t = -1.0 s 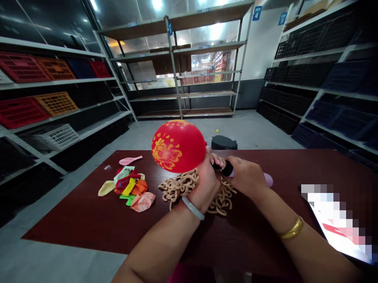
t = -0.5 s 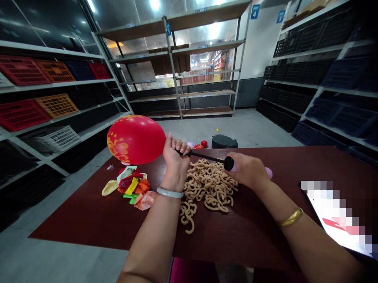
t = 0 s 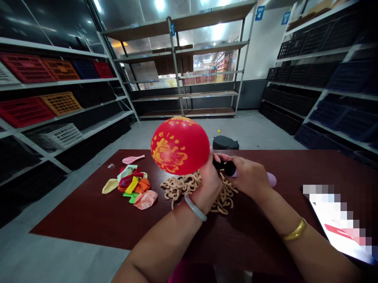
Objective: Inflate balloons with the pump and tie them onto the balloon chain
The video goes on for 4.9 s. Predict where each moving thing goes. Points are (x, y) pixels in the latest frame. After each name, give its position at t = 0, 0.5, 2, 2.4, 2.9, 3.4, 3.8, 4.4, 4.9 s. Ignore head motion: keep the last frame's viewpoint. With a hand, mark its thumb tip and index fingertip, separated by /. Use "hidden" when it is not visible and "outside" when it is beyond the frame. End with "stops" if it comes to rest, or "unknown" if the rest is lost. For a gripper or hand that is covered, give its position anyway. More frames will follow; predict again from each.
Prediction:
red balloon with gold print: (180, 146) (168, 136) (151, 137) (181, 141) (133, 136) (179, 141) (132, 131) (176, 140) (127, 136)
left hand: (210, 147)/(216, 160) (203, 140)/(203, 158) (187, 136)/(190, 151) (214, 147)/(216, 162) (176, 134)/(178, 149) (214, 147)/(217, 164) (180, 133)/(181, 149) (213, 147)/(215, 163) (174, 133)/(175, 149)

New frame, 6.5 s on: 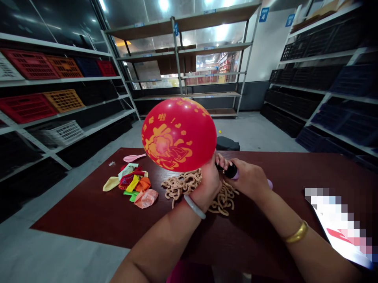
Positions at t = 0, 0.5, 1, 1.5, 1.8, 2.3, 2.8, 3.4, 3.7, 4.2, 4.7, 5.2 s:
red balloon with gold print: (179, 135) (129, 140) (174, 140) (141, 136) (144, 136) (172, 142) (137, 136) (174, 143) (163, 140) (169, 129) (244, 129) (270, 119)
purple and black hand pump: (242, 175) (243, 171) (243, 174) (244, 172) (246, 173) (241, 174) (245, 174) (242, 175) (241, 174) (275, 174) (280, 186) (280, 186)
left hand: (216, 148)/(217, 163) (173, 132)/(179, 149) (210, 147)/(214, 161) (183, 136)/(186, 149) (185, 137)/(188, 149) (208, 146)/(212, 160) (176, 134)/(182, 148) (209, 149)/(212, 160) (197, 145)/(200, 154) (200, 142)/(206, 150) (237, 167)/(237, 166) (246, 162)/(247, 173)
right hand: (225, 174)/(229, 164) (227, 172)/(231, 161) (226, 174)/(230, 164) (226, 173)/(230, 163) (228, 173)/(233, 163) (224, 175)/(228, 165) (228, 173)/(232, 162) (223, 176)/(223, 161) (225, 175)/(224, 163) (251, 169)/(259, 165) (230, 164)/(226, 154) (241, 157)/(239, 155)

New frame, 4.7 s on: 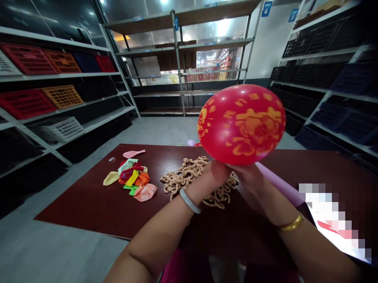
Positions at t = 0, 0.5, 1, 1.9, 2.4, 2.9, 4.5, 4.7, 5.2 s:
red balloon with gold print: (241, 125) (266, 115) (234, 102) (177, 113) (193, 112) hidden (223, 107) (205, 121) (213, 121)
beige balloon chain: (200, 177) (200, 177) (200, 177) (196, 182) (181, 181) (193, 182) (200, 178) (204, 180) (214, 180)
left hand: (234, 162)/(234, 162) (241, 157)/(242, 168) (218, 144)/(219, 148) (180, 130)/(181, 135) (189, 131)/(191, 136) unknown
right hand: (227, 160)/(223, 150) (237, 153)/(235, 151) (219, 137)/(219, 136) (197, 157)/(199, 159) (203, 132)/(206, 136) (211, 127)/(213, 130) unknown

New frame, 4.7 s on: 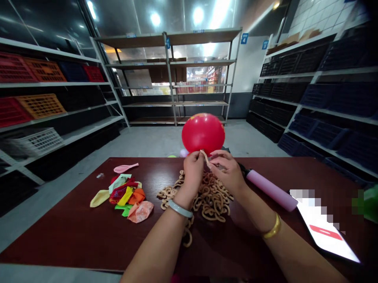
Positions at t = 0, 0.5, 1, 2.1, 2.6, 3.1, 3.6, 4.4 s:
red balloon with gold print: (203, 134) (210, 135) (212, 127) (213, 122) (211, 124) (215, 125) (213, 135) (204, 134)
beige balloon chain: (208, 195) (214, 196) (216, 197) (216, 194) (215, 193) (214, 194) (213, 199) (212, 198)
left hand: (203, 153)/(207, 156) (216, 159)/(218, 161) (218, 162)/(222, 162) (219, 161)/(221, 164) (220, 162)/(221, 165) (217, 162)/(222, 163) (230, 167)/(230, 175) (219, 164)/(218, 163)
right hand: (210, 164)/(209, 164) (220, 161)/(221, 159) (222, 159)/(221, 160) (225, 158)/(224, 159) (223, 160)/(222, 160) (222, 163)/(223, 162) (233, 154)/(233, 156) (220, 155)/(219, 156)

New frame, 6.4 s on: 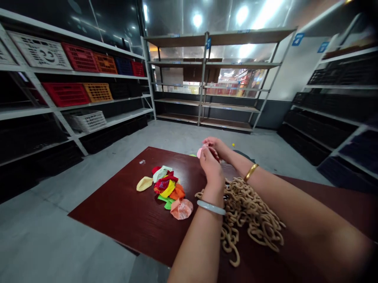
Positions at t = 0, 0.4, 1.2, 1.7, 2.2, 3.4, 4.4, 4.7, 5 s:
purple and black hand pump: (323, 216) (318, 210) (310, 199) (284, 206) (287, 206) (297, 208) stops
pink balloon: (200, 153) (232, 159) (229, 160) (229, 162) (234, 166) (233, 164) (244, 170) stops
left hand: (204, 147)/(215, 151) (234, 154)/(245, 161) (232, 156)/(236, 155) (242, 156)/(247, 161) (256, 160)/(257, 165) (266, 165)/(261, 158) (271, 169)/(275, 170) (273, 171)/(274, 170) (267, 164)/(274, 178)

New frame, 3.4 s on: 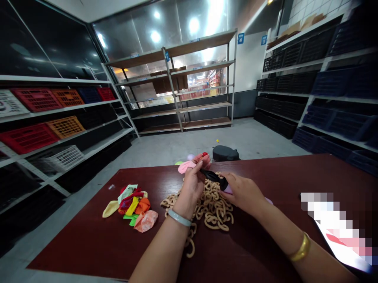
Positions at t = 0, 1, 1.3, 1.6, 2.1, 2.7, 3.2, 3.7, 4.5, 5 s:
purple and black hand pump: (236, 189) (238, 189) (239, 188) (235, 189) (225, 191) (227, 191) (224, 189) (231, 189) (231, 187) (228, 188)
pink balloon: (186, 167) (196, 169) (196, 171) (192, 170) (163, 161) (166, 167) (171, 165) (158, 166) (139, 165) (172, 169)
left hand: (203, 161)/(202, 156) (208, 164)/(213, 163) (210, 164)/(214, 162) (201, 161)/(210, 170) (177, 156)/(181, 170) (182, 161)/(188, 171) (187, 158)/(194, 172) (175, 157)/(181, 171) (162, 156)/(166, 169) (191, 162)/(197, 176)

